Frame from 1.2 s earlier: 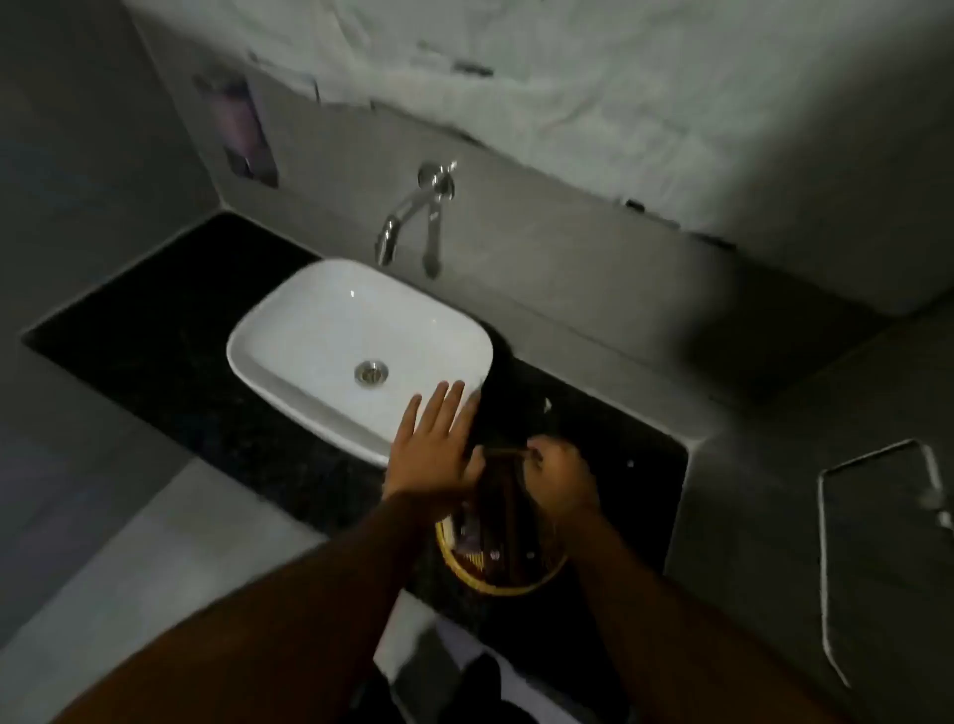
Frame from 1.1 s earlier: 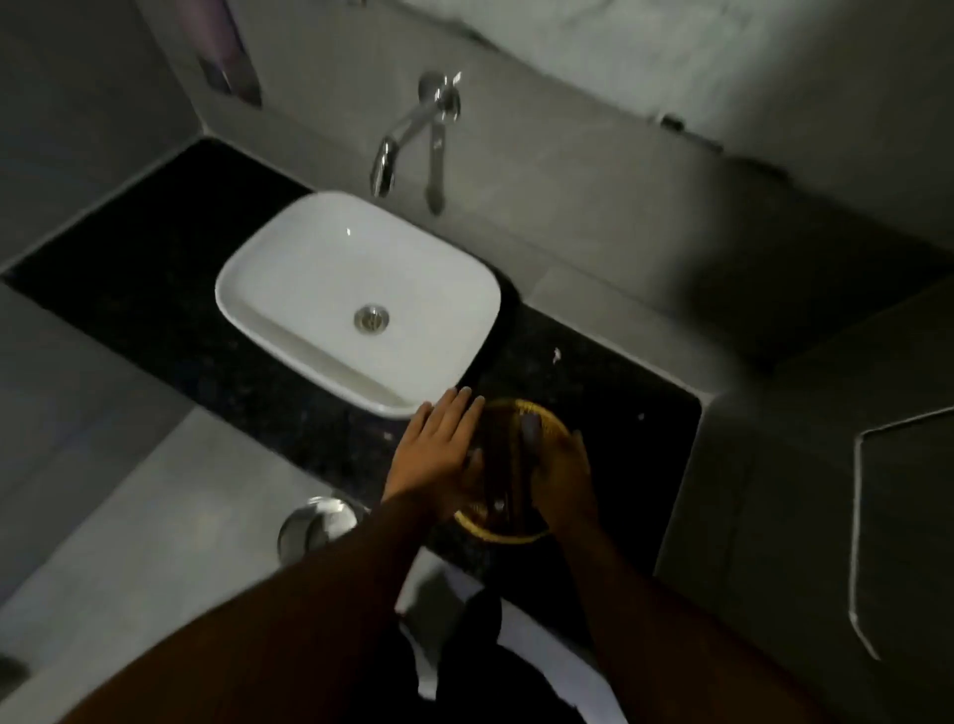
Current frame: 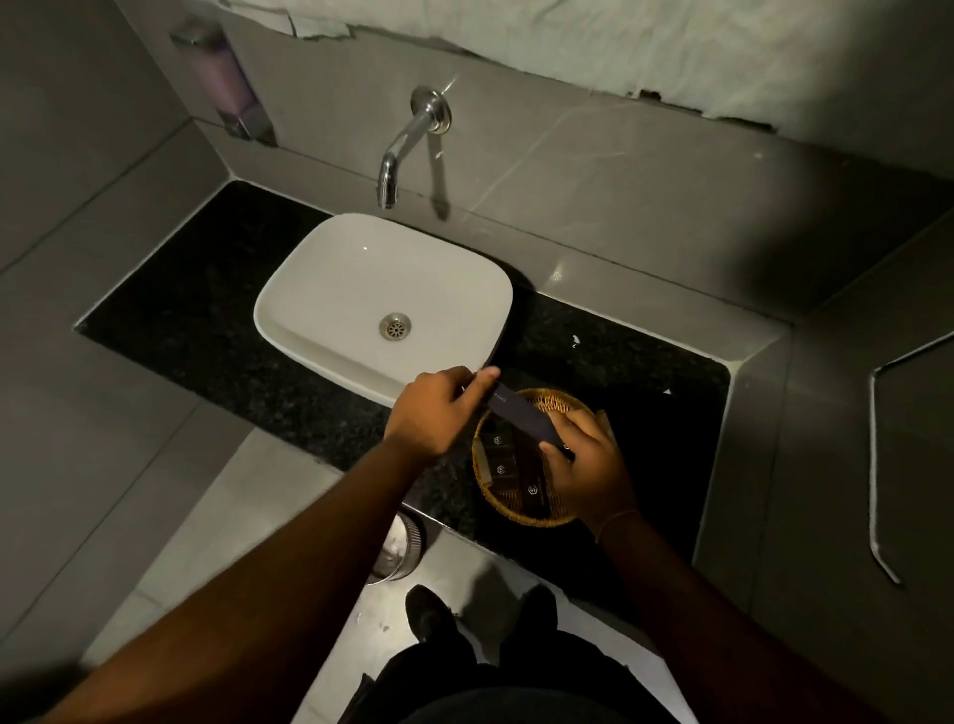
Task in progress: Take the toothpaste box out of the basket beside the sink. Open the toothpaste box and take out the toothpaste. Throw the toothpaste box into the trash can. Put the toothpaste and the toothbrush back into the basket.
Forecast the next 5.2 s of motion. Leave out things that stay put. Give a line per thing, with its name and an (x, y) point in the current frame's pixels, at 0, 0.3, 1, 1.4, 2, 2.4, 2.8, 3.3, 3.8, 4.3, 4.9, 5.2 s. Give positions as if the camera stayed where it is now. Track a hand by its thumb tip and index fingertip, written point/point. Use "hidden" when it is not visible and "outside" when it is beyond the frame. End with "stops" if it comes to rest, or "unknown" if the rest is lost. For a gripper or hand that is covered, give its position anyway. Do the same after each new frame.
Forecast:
dark toothpaste box: (526, 418) (513, 414) (534, 434) (531, 403) (511, 393) (498, 373) (375, 345) (294, 524) (344, 534) hidden hidden hidden
white toothbrush: hidden hidden hidden hidden hidden hidden (483, 461) (487, 467) (468, 506) (567, 494) (531, 444) (529, 443)
small toothpaste tube: hidden hidden hidden hidden hidden (509, 475) hidden hidden hidden (598, 478) (591, 459) (579, 461)
left hand: (488, 368)/(470, 408) (456, 355)/(460, 404) (522, 458)/(545, 390) (543, 437)/(539, 397) (534, 408)/(519, 366) (520, 373)/(501, 347) (388, 324)/(382, 320) (311, 532)/(286, 523) (319, 508)/(333, 482) (541, 466)/(527, 471) (513, 463)/(524, 472) (514, 467)/(529, 472)
right hand: (550, 442)/(555, 417) (539, 444)/(545, 416) (546, 405)/(541, 415) (507, 422)/(482, 425) (504, 414)/(471, 428) (498, 427)/(476, 456) (485, 465)/(502, 507) (496, 494)/(496, 533) (473, 483)/(472, 511) (597, 467)/(594, 492) (588, 457)/(586, 469) (579, 457)/(576, 463)

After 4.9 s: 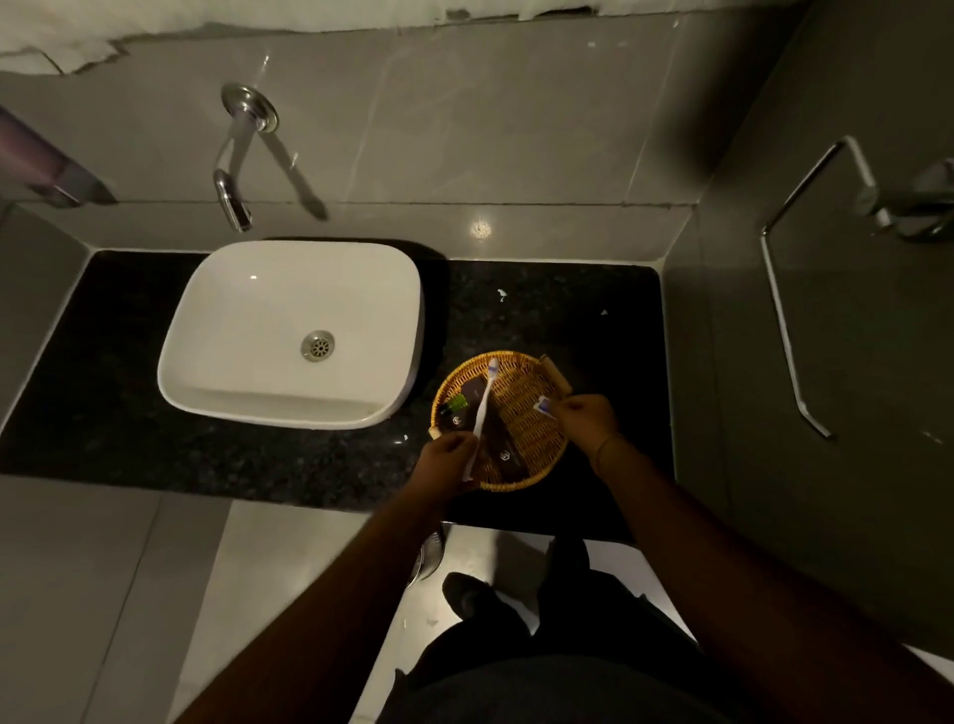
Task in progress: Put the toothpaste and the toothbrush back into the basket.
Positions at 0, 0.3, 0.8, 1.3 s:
small toothpaste tube: (546, 408) (536, 413) (529, 392) (525, 391)
left hand: (471, 441)/(484, 445) (474, 444)/(488, 444) (464, 443)/(478, 441) (491, 429)/(503, 434)
right hand: (541, 407)/(545, 418) (534, 410)/(534, 416) (536, 409)/(532, 416) (505, 403)/(499, 414)

